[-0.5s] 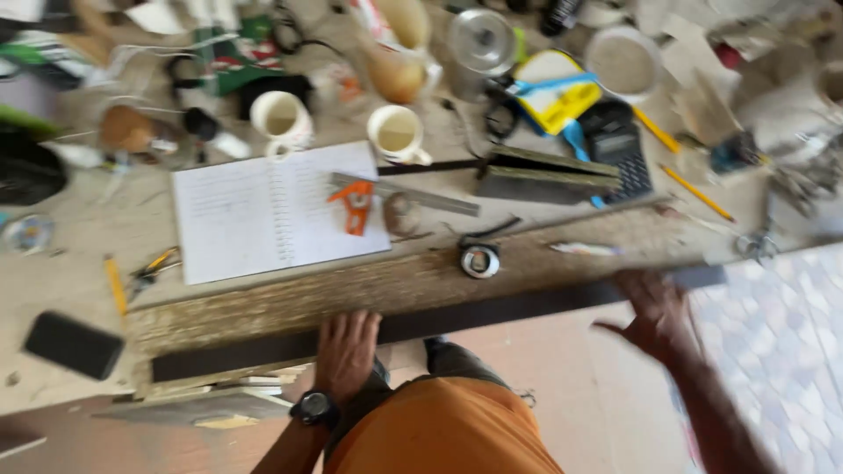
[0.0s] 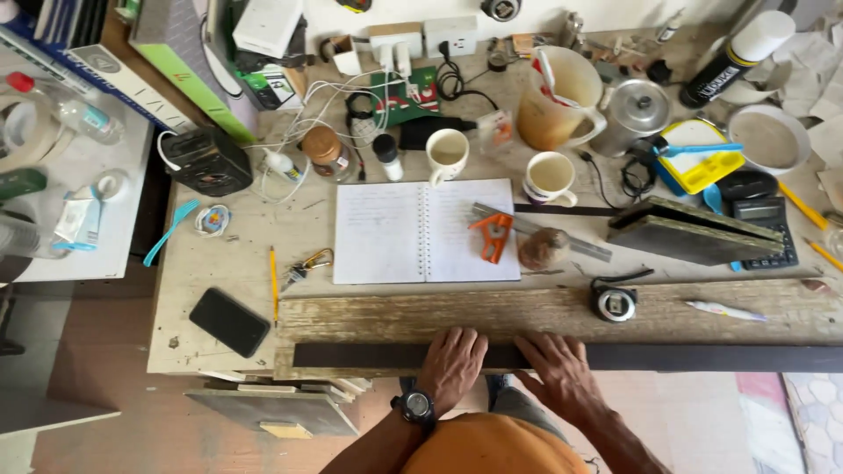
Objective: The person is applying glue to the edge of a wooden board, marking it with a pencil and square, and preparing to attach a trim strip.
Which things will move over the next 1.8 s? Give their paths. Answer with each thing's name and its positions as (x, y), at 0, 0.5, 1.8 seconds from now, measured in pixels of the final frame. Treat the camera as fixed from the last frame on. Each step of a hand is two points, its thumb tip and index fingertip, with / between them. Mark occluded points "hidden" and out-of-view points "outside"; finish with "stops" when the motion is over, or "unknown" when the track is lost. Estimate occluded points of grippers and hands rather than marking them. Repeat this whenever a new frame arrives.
long dark trim strip: (586, 357) (544, 359) (555, 359)
left hand: (474, 352)/(479, 347) (412, 352)/(418, 341) (369, 357)/(385, 334)
right hand: (514, 373)/(516, 338) (476, 367)/(466, 339) (468, 356)/(455, 340)

